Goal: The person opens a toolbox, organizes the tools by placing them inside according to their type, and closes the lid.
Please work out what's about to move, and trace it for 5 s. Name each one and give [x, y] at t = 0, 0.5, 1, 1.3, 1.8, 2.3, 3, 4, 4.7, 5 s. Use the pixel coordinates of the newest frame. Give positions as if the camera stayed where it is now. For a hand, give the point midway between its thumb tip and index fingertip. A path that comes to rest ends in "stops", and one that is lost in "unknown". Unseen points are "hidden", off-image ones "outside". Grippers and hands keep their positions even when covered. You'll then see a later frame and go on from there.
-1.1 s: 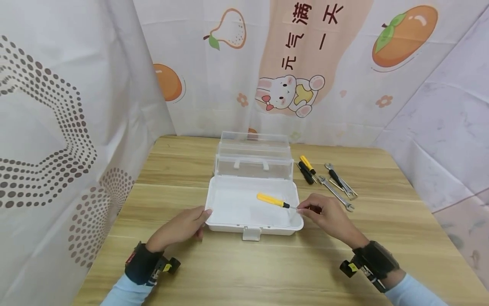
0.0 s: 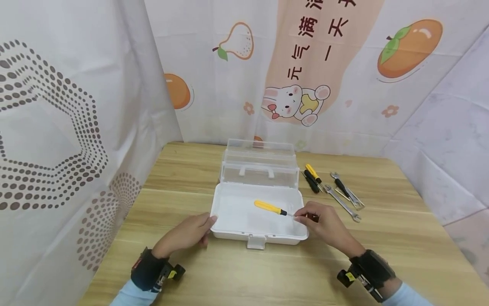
yellow-handled screwdriver: [274, 209] [269, 211] [267, 215] [267, 219] [267, 226] stops
yellow-handled screwdriver: [314, 174] [314, 174] [314, 174] [314, 174] [314, 174] [314, 174] [314, 174] [324, 181] [314, 174] [304, 179]
right hand: [302, 220] [297, 222] [294, 225] [294, 226] [294, 231] [298, 220] [333, 193] [344, 197] [335, 194] [328, 199]

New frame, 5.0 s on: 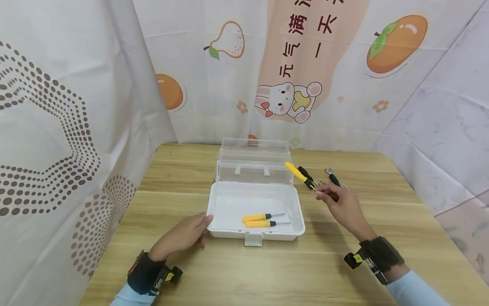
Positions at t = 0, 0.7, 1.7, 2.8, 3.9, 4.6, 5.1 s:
yellow-handled screwdriver: [299, 174] [284, 191] [281, 193] [276, 195] [272, 198] [268, 201] [264, 202]
right hand: [323, 194] [313, 205] [309, 206] [304, 208] [300, 210] [297, 212] [293, 213]

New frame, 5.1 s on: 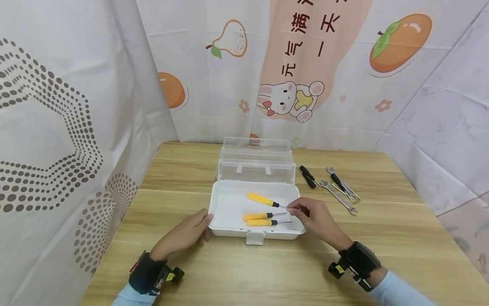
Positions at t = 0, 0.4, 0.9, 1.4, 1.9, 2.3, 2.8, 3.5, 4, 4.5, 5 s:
yellow-handled screwdriver: [266, 201] [264, 203] [261, 206] [257, 211] [254, 217] [252, 223] hidden hidden hidden hidden hidden
silver open-end wrench: [339, 197] [339, 197] [339, 197] [339, 197] [339, 197] [339, 197] [339, 197] [338, 198] [339, 198] [339, 193] [336, 180]
right hand: [294, 212] [292, 213] [290, 215] [286, 218] [282, 221] [280, 224] [316, 194] [354, 211] [351, 211] [354, 205] [349, 193]

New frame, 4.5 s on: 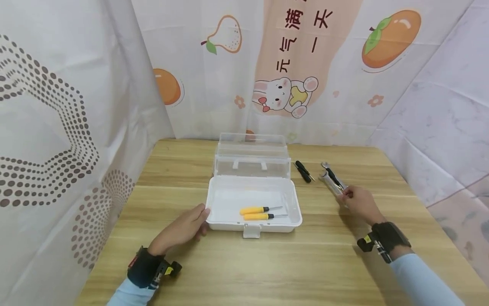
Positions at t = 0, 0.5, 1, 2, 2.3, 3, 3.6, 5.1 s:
silver open-end wrench: [333, 187] [330, 175] [318, 170] [303, 174] [298, 176] [287, 182] [282, 180] [271, 181]
right hand: [348, 198] [343, 187] [332, 183] [320, 187] [316, 189] [306, 193] [301, 190] [290, 187]

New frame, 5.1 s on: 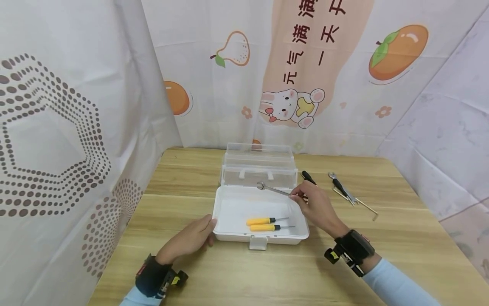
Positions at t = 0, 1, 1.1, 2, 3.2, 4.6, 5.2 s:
silver open-end wrench: [277, 191] [273, 190] [273, 190] [267, 194] stops
right hand: [297, 198] [292, 196] [291, 196] [285, 196] [359, 203] [351, 200] [358, 195]

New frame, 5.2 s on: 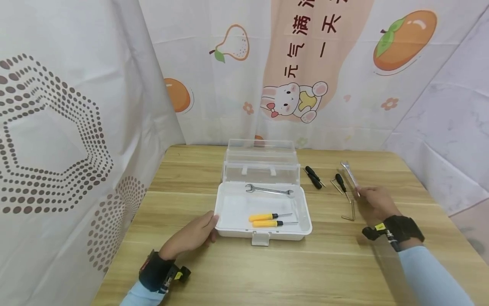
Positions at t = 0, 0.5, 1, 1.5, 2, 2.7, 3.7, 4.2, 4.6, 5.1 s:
silver open-end wrench: [351, 177] [347, 168] [333, 170] [325, 169] [310, 173] [299, 178] [291, 182] [285, 182] [282, 183] [279, 184]
right hand: [363, 190] [360, 186] [350, 185] [345, 185] [334, 187] [326, 188] [316, 189] [310, 188] [307, 188] [304, 186]

